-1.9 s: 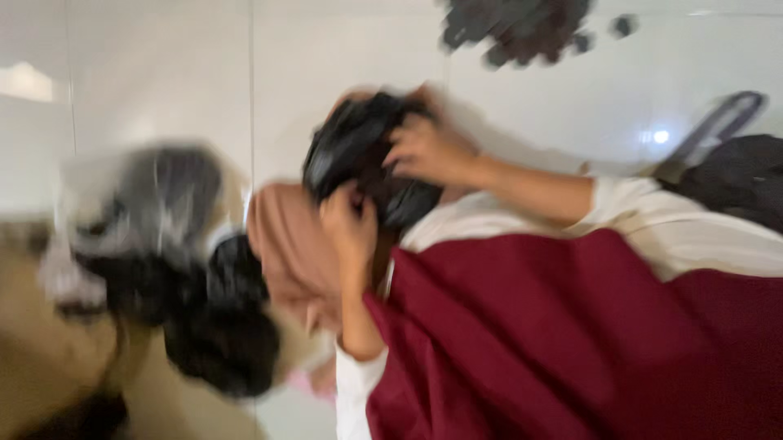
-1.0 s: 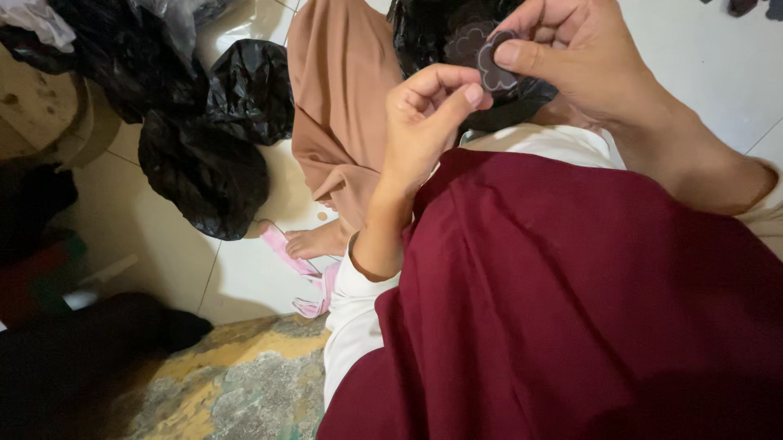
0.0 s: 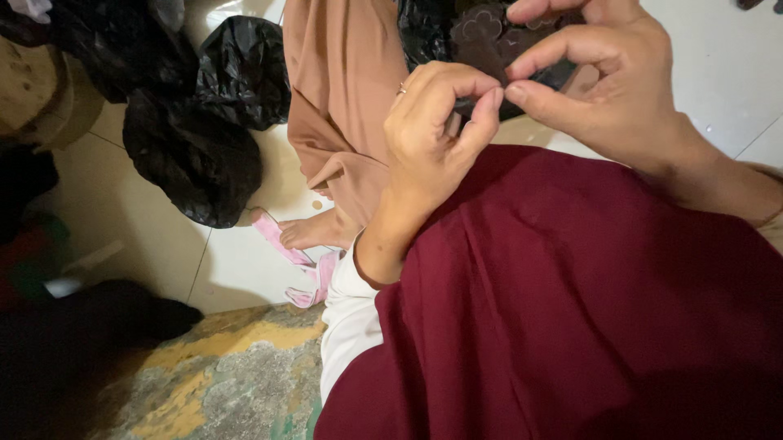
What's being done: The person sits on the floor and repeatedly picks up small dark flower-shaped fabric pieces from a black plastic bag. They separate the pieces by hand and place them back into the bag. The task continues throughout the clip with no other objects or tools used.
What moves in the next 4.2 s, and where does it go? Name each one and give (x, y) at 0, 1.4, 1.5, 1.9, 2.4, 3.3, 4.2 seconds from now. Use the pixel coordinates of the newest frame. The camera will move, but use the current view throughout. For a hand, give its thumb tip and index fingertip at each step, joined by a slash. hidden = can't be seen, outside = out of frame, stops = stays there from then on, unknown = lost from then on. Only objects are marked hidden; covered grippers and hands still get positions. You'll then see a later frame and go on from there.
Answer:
dark fabric flower piece: (492, 59) (507, 78) (508, 80) (500, 89) (515, 94) (516, 78) (503, 76)
left hand: (493, 90)/(483, 87) (503, 105)/(491, 106) (503, 113)/(492, 112) (502, 120)/(490, 115) (506, 124)/(495, 121) (508, 100)/(487, 85) (494, 96)/(488, 93)
right hand: (507, 88)/(515, 73) (528, 109)/(538, 107) (524, 112)/(537, 111) (516, 120)/(525, 106) (524, 112)/(541, 107) (532, 91)/(541, 91) (517, 82)/(514, 64)

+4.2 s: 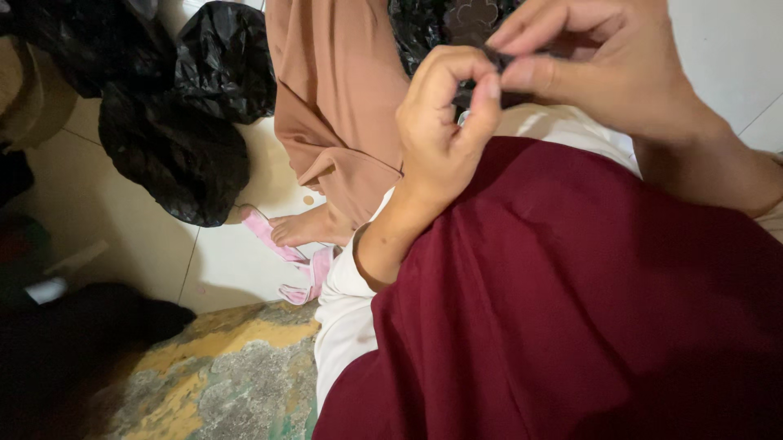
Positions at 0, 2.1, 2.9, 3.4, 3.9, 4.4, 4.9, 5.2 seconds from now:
dark fabric flower piece: hidden hidden (522, 7) (523, 18) (520, 12) (532, 30) (540, 49) (529, 56)
left hand: (491, 85)/(484, 82) (486, 51)/outside (498, 31)/(486, 21) (503, 40)/(492, 20) (515, 49)/(512, 39) (527, 73)/(515, 59) (530, 97)/(516, 81) (522, 93)/(507, 84)

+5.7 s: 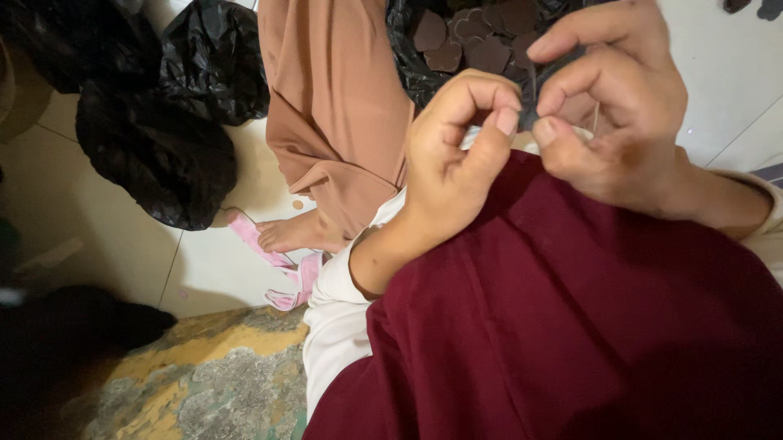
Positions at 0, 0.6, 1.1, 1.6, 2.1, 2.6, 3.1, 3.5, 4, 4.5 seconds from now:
black plastic bag of fabric flowers: (483, 37) (483, 37) (483, 37) (501, 42) (483, 30) stops
dark fabric flower piece: (529, 93) (533, 89) (548, 63) hidden hidden hidden hidden hidden hidden hidden
dark fabric flower piece: hidden hidden hidden hidden (531, 67) (518, 53) (530, 63) (519, 80) (525, 84) (519, 62)
left hand: (510, 113)/(509, 120) (496, 101)/(494, 104) (508, 55)/(506, 54) (486, 56)/(480, 37) (494, 80)/(500, 74) (499, 85)/(488, 87) (517, 92)/(505, 89) (516, 94)/(510, 91) (506, 86)/(507, 85) (500, 80)/(496, 80)
right hand: (533, 114)/(551, 106) (562, 75)/(572, 68) (570, 55)/(565, 39) unknown

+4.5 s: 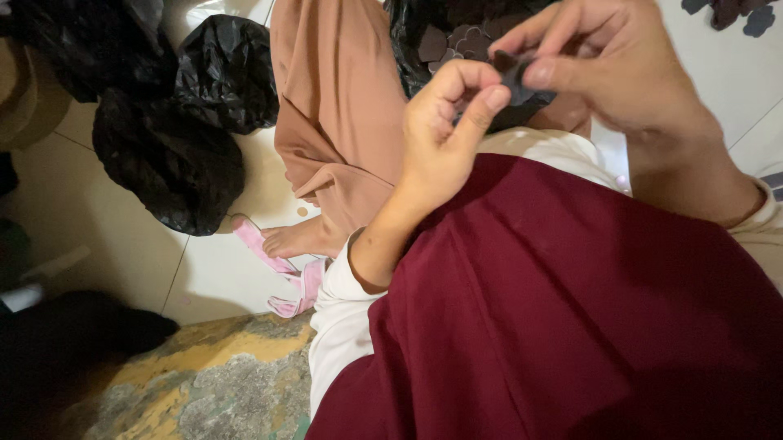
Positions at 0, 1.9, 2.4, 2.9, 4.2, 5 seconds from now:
black plastic bag of fabric flowers: (482, 43) (531, 42) (520, 45) (510, 48) (503, 50) (503, 50)
left hand: (498, 90)/(495, 90) (456, 47)/outside unknown

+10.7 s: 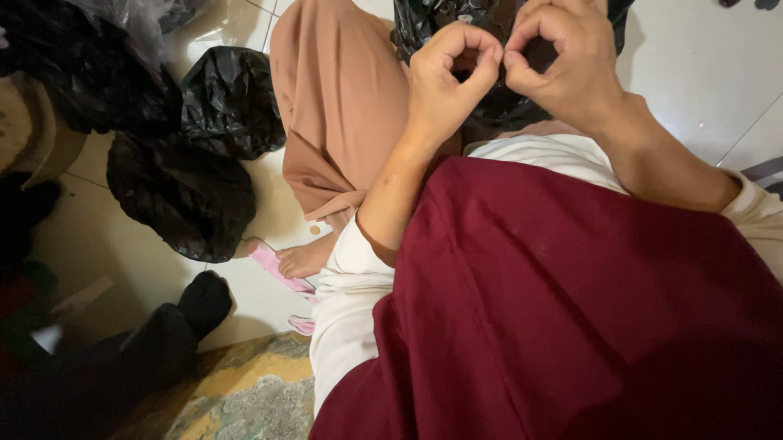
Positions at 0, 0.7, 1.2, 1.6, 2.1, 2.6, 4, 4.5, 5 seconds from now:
left hand: (496, 53)/(491, 51) (492, 41)/(492, 41) (493, 46)/(489, 46) (496, 42)/(492, 35) (484, 33)/(493, 27) (488, 36)/(493, 29) (488, 38)/(487, 27) (496, 42)/(492, 29) (491, 38)/(485, 26)
right hand: (513, 57)/(524, 55) (509, 50)/(517, 45) (514, 46)/(519, 45) (514, 45)/(520, 42) (520, 32)/(524, 34) (512, 25)/(512, 25) (545, 24)/(535, 8) (580, 2)/outside (514, 17)/outside

